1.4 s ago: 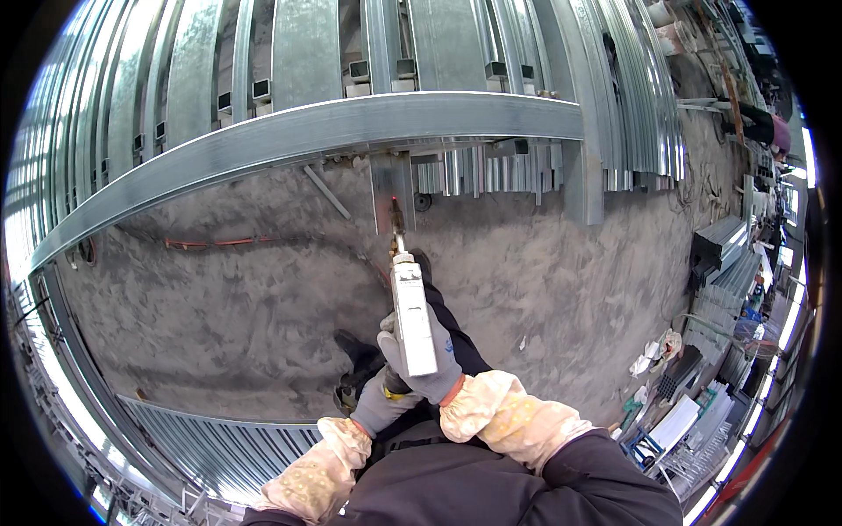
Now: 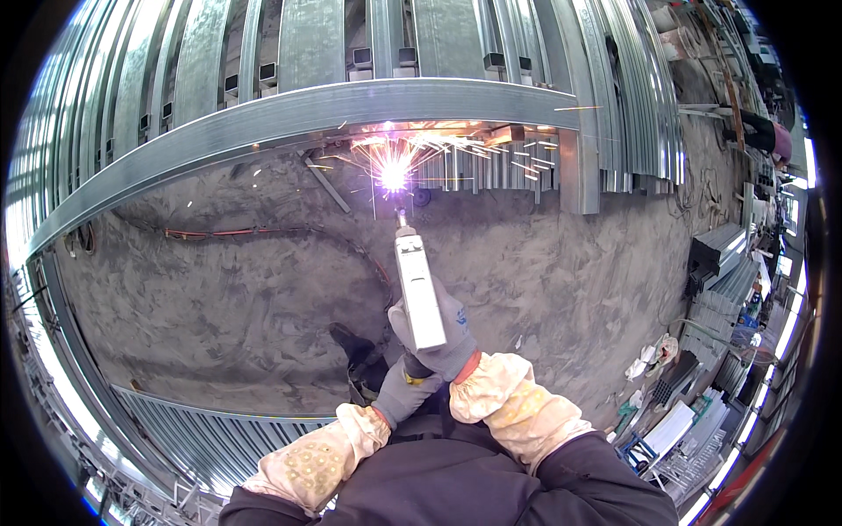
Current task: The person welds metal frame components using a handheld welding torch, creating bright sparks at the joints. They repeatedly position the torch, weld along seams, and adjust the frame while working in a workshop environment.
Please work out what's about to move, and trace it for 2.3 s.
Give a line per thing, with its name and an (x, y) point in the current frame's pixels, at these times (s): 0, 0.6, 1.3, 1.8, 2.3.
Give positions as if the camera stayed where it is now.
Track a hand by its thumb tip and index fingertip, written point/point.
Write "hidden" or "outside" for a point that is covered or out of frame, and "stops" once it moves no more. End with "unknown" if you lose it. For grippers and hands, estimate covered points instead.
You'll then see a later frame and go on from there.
silver handheld welding torch: (417, 281) (417, 284) (416, 288) (415, 290) (421, 308)
left hand: (441, 377)/(432, 356) (440, 381)/(433, 360) (441, 383)/(434, 362) (441, 384)/(432, 363) (441, 402)/(432, 374)
right hand: (394, 311)/(411, 274) (395, 316)/(411, 282) (396, 322)/(412, 284) (396, 326)/(411, 289) (403, 354)/(409, 323)

